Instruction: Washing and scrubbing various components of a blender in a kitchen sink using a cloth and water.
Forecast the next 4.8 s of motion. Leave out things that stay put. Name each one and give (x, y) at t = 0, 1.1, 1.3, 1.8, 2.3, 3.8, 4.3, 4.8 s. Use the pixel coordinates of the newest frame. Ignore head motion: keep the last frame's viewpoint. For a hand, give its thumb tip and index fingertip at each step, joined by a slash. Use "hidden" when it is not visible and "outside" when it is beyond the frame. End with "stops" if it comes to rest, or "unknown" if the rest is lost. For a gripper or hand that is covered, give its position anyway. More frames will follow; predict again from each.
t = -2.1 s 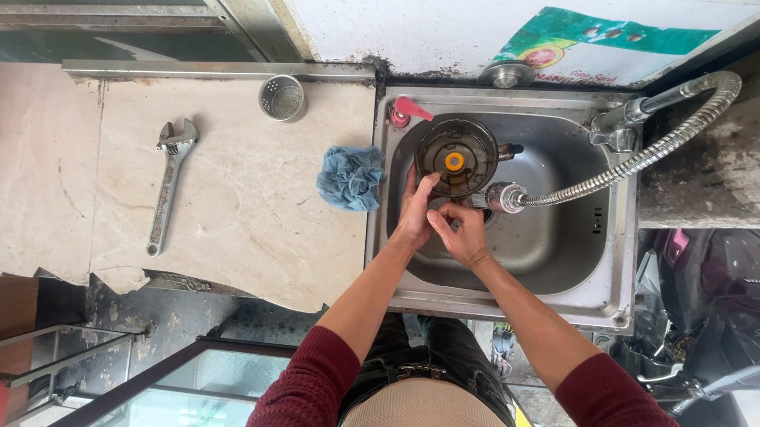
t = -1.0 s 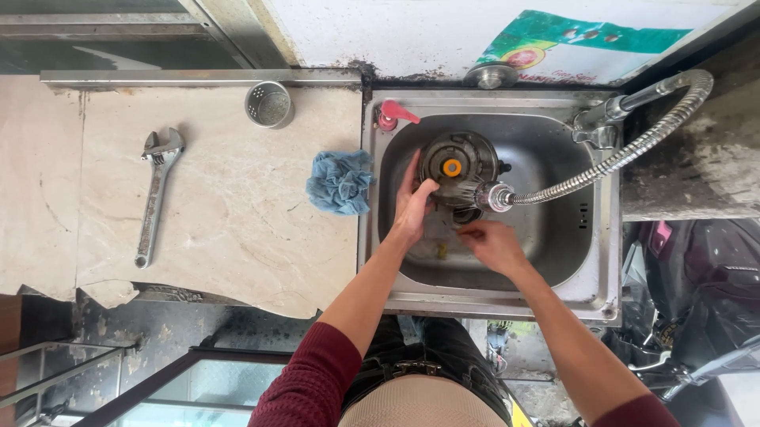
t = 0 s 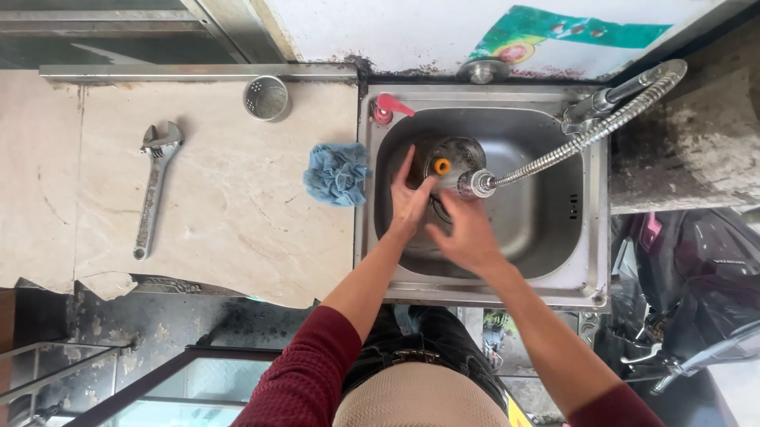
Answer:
dark translucent blender bowl with orange center: (451, 167) (456, 184) (455, 192) (454, 199) (444, 205) (449, 195) (448, 199) (448, 204)
left hand: (441, 179)/(416, 147) (439, 181)/(401, 156) (442, 183)/(414, 150) (438, 181)/(416, 170) (419, 198)/(418, 180) (421, 166)/(403, 177) (438, 179)/(427, 155) (429, 186)/(426, 187)
right hand: (432, 226)/(440, 199) (435, 221)/(434, 208) (474, 224)/(459, 209) (522, 211)/(527, 186) outside unknown

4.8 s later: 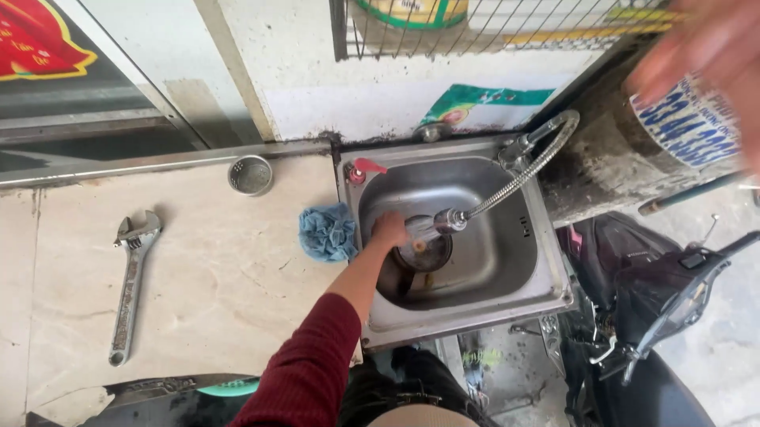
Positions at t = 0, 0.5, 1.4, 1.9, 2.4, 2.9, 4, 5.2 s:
dark translucent blender bowl with orange center: (423, 246) (418, 225) (403, 231) (405, 230) (396, 219) (429, 227) (406, 214) (401, 214)
thin wooden stick: hidden hidden (458, 228) (527, 163) (503, 221) (465, 227) (440, 240) (434, 236)
left hand: (403, 233)/(400, 235) (407, 238)/(380, 228) (399, 254)/(372, 230) (397, 246)/(373, 231) (382, 231)/(401, 240) (420, 226)/(393, 228) (390, 216)/(365, 216) (386, 218)/(369, 218)
right hand: (738, 181)/(718, 167) (458, 246)/(462, 260) (452, 230)/(465, 239) (508, 174)/(532, 159) (493, 238)/(491, 242) (446, 237)/(447, 232) (443, 247)/(440, 255) (437, 244)/(434, 247)

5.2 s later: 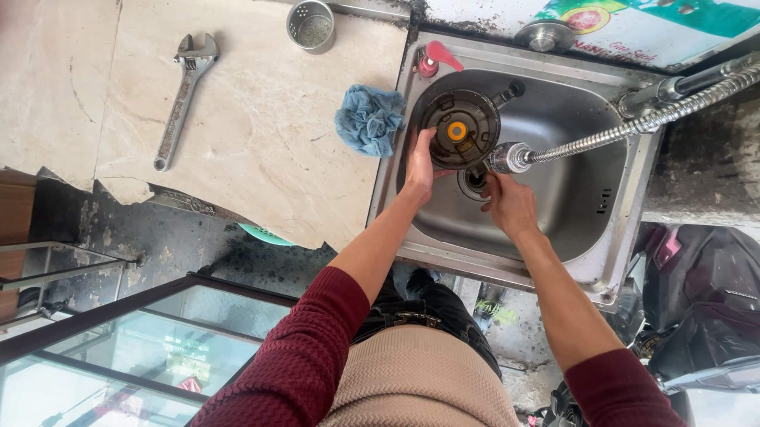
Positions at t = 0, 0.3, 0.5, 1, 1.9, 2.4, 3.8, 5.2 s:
thin wooden stick: (489, 171) (490, 171) (483, 177) (488, 176) (506, 205) (487, 180) (498, 188) (520, 204)
left hand: (439, 126)/(425, 123) (440, 126)/(428, 122) (438, 125)/(430, 121) (437, 129)/(433, 123) (435, 125)/(436, 123) (436, 128)/(437, 125) (435, 134)/(433, 131) (437, 142)/(436, 142)
right hand: (489, 180)/(484, 182) (494, 183)/(490, 185) (490, 186)/(485, 188) (487, 183)/(487, 185) (522, 218)/(518, 213) (490, 194)/(490, 188) (507, 200)/(504, 194) (539, 216)/(531, 210)

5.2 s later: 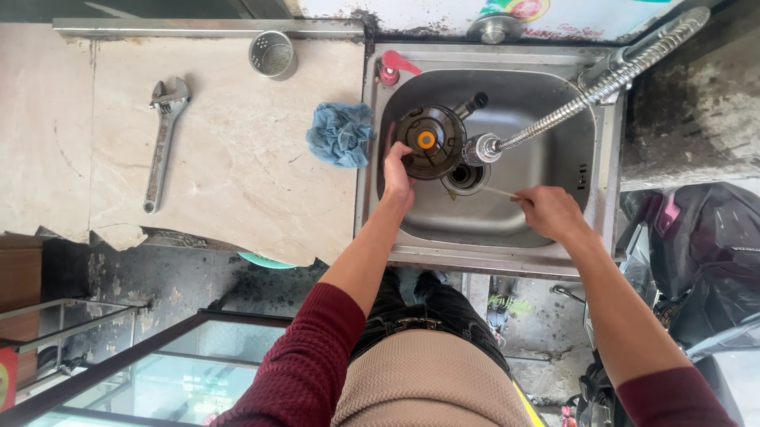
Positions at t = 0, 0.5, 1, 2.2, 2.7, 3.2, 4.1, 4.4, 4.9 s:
dark translucent blender bowl with orange center: (430, 142) (437, 145) (446, 148) (437, 141) (442, 150) (446, 159) (445, 158) (448, 149) (462, 157)
chrome flexible faucet sprayer: (484, 148) (484, 148) (484, 148) (484, 148) (484, 148) (484, 148) (464, 126) (478, 122) (540, 165)
thin wooden stick: (503, 193) (554, 154) (632, 93) (464, 186) (515, 174) hidden hidden hidden hidden
left hand: (412, 146)/(412, 146) (419, 147)/(401, 119) (427, 152)/(415, 124) (420, 149)/(406, 135) (426, 150)/(402, 141) (426, 163)/(415, 151) (432, 149)/(418, 151) (435, 143)/(415, 133) (443, 186)/(465, 143)
right hand: (522, 203)/(515, 198) (534, 184)/(527, 181) (627, 94)/(615, 72) (470, 192)/(465, 193) (519, 188)/(512, 189) outside (455, 130)/(457, 112) (463, 125)/(467, 109) (534, 169)/(529, 158)

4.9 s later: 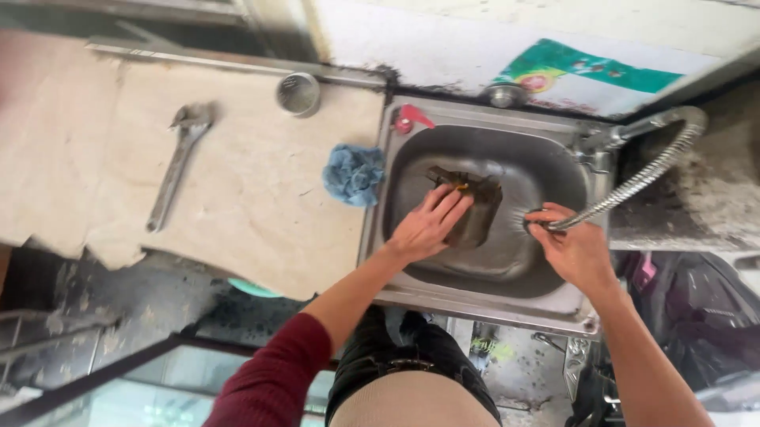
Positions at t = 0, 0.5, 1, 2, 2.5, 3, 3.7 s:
dark translucent blender bowl with orange center: (465, 209) (480, 213) (471, 219) (460, 178) (457, 181) (462, 192) (457, 185)
chrome flexible faucet sprayer: (537, 223) (544, 223) (515, 192) (520, 219) stops
left hand: (444, 234)/(470, 197) (450, 232)/(471, 214) (432, 231)/(476, 217) (451, 172)/(419, 189) (446, 176)/(415, 191) (449, 184)/(424, 198) (443, 179)/(428, 193)
right hand: (532, 228)/(528, 217) (544, 234)/(541, 226) (514, 199)/(512, 195) (458, 227)/(461, 215) (477, 227)/(476, 226) (468, 230)/(472, 237) (482, 227)/(483, 226)

